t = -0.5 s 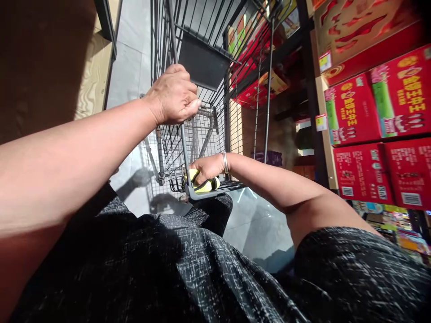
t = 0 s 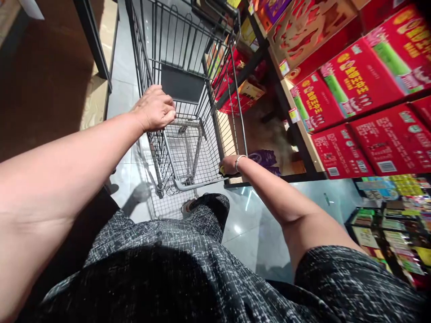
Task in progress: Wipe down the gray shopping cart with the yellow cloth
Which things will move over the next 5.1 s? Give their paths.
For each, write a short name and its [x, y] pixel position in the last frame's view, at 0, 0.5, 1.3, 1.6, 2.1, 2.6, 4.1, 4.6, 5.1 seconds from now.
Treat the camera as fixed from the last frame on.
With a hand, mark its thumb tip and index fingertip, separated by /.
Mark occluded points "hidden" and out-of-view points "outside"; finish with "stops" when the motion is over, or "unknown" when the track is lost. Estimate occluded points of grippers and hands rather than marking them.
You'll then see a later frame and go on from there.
gray wire shopping cart: [189, 109] [192, 110] [195, 116] [200, 114] [223, 124] [223, 124] [214, 127] [217, 126] [216, 122]
yellow cloth: [222, 169] [186, 175] [236, 166] [242, 127] [182, 128] [188, 134] [169, 152] [166, 136] [166, 123]
left hand: [177, 113]/[172, 117] [176, 118]/[169, 123] [220, 148]/[213, 138] [219, 148]/[222, 131] [159, 121]/[168, 98] [177, 129]/[180, 124] [116, 134]/[123, 97] [131, 122]/[136, 105] [143, 128]/[150, 102]
right hand: [229, 174]/[221, 171] [189, 182]/[180, 174] [239, 170]/[236, 161] [242, 132]/[249, 123] [184, 139]/[183, 116] [182, 150]/[199, 114] [165, 162]/[160, 159] [168, 145]/[155, 141] [178, 140]/[169, 114]

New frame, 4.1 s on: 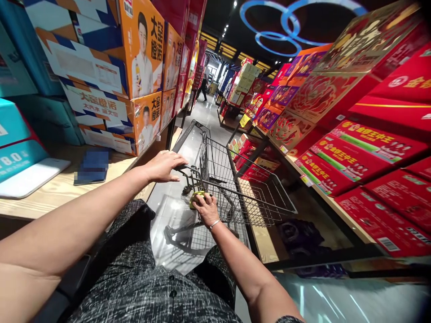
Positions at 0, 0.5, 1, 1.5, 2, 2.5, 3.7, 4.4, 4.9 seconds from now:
gray wire shopping cart: [226, 178] [228, 178] [227, 176] [225, 176] [227, 175] [222, 172] [223, 167] [223, 168] [215, 167]
yellow cloth: [198, 197] [199, 185] [201, 177] [247, 192] [204, 178] [202, 205] [207, 190] [214, 176] [264, 198]
left hand: [179, 179]/[186, 164] [186, 175]/[190, 167] [190, 177]/[196, 167] [193, 176]/[195, 166] [192, 173]/[198, 166] [187, 170]/[194, 165] [195, 177]/[193, 172] [200, 183]/[206, 173] [203, 179]/[205, 173]
right hand: [195, 204]/[191, 202] [199, 190]/[193, 187] [206, 187]/[203, 172] [247, 198]/[243, 190] [207, 187]/[204, 174] [201, 212]/[196, 209] [210, 195]/[205, 190] [217, 185]/[213, 176] [266, 206]/[265, 194]

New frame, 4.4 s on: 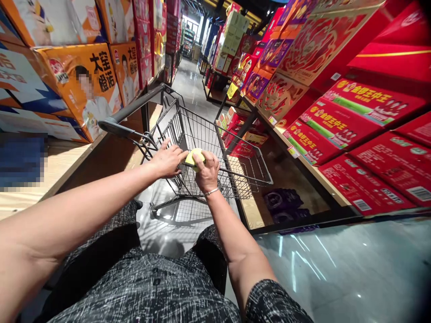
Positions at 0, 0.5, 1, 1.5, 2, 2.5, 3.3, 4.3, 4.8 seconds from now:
gray wire shopping cart: [202, 148] [194, 147] [194, 143] [194, 145] [195, 140] stops
yellow cloth: [194, 158] [250, 175] [202, 167] [195, 185] [209, 179] [214, 163] [241, 175] [214, 176] [211, 186]
left hand: [178, 168]/[185, 156] [182, 163]/[184, 155] [172, 155]/[178, 151] [171, 156]/[177, 150] [196, 167]/[204, 156] [195, 164]/[201, 159] [195, 164]/[200, 160] [202, 167]/[209, 159] [203, 165]/[209, 161]
right hand: [198, 168]/[192, 158] [252, 183]/[251, 171] [201, 177]/[193, 171] [195, 190]/[190, 186] [209, 185]/[204, 181] [215, 171]/[210, 163] [246, 179]/[241, 170] [214, 184]/[209, 177] [217, 190]/[212, 186]

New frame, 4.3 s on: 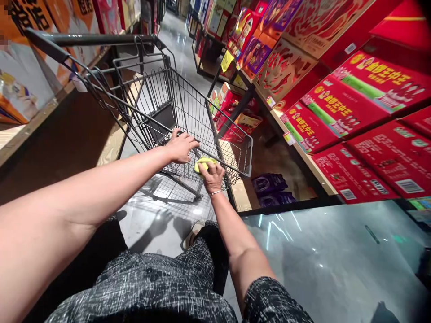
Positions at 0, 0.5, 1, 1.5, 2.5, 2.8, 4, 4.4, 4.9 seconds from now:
gray wire shopping cart: [176, 121] [180, 120] [181, 123] [178, 127] [181, 124] [191, 126] [209, 139] [207, 142] [199, 148]
yellow cloth: [205, 165] [201, 176] [208, 189] [235, 184] [238, 173] [225, 176] [199, 189] [240, 193] [190, 194]
left hand: [190, 157]/[199, 147] [193, 154]/[199, 149] [191, 158]/[196, 156] [190, 159]/[196, 157] [196, 152]/[201, 149] [200, 147]/[201, 142] [205, 172]/[199, 162] [197, 175]/[192, 164] [174, 175]/[173, 163]
right hand: [205, 174]/[200, 166] [207, 180]/[202, 176] [210, 193]/[205, 188] [234, 190]/[235, 182] [238, 179]/[236, 169] [228, 181]/[226, 169] [200, 194]/[195, 187] [243, 196]/[238, 190] [189, 203]/[184, 192]

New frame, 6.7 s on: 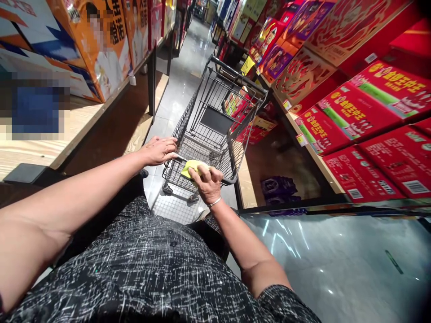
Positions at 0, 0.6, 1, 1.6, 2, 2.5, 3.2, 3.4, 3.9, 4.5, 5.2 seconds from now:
gray wire shopping cart: [213, 133] [213, 133] [212, 132] [210, 128] [209, 129] [209, 129] [209, 125] [209, 124] [210, 126] [218, 133] [221, 141]
yellow cloth: [193, 169] [185, 187] [195, 166] [177, 158] [196, 168] [184, 176] [189, 150] [210, 144] [220, 138] [171, 168] [178, 163]
left hand: [178, 156]/[176, 156] [184, 160]/[186, 153] [176, 147]/[176, 144] [173, 149]/[181, 144] [173, 141]/[176, 138] [184, 147]/[188, 155] [187, 151]/[188, 147] [187, 153]/[187, 145] [181, 149]/[183, 149] [174, 139]/[174, 147] [171, 140]/[170, 144]
right hand: [194, 180]/[188, 171] [183, 197]/[180, 197] [196, 179]/[190, 169] [176, 171]/[171, 163] [203, 176]/[196, 170] [179, 188]/[173, 184] [192, 159]/[187, 149] [216, 148]/[211, 139] [226, 141]/[221, 138] [172, 176]/[167, 174] [178, 172]/[173, 169]

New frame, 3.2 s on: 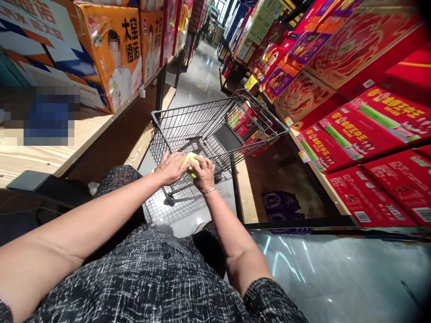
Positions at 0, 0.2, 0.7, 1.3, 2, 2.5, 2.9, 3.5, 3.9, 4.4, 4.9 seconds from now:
gray wire shopping cart: [212, 139] [212, 137] [213, 139] [220, 147] [223, 155] [223, 151] [221, 152] stops
yellow cloth: [191, 161] [212, 156] [223, 151] [172, 178] [179, 173] [191, 160] [174, 143] [227, 161] [179, 152] [183, 176] [197, 150]
left hand: [189, 163]/[191, 158] [189, 165]/[189, 156] [183, 161]/[185, 161] [177, 151]/[176, 158] [174, 151]/[173, 155] [168, 145]/[168, 147] [165, 152]/[173, 142] [158, 146]/[172, 138] [163, 149]/[176, 144] [161, 149]/[174, 141] [168, 148]/[180, 138]
right hand: [194, 170]/[189, 161] [218, 161]/[213, 152] [228, 154]/[223, 151] [172, 186]/[167, 184] [179, 182]/[174, 179] [194, 165]/[189, 158] [175, 152]/[173, 139] [227, 165]/[225, 154] [177, 160]/[174, 155] [181, 181]/[179, 180] [197, 155]/[195, 148]

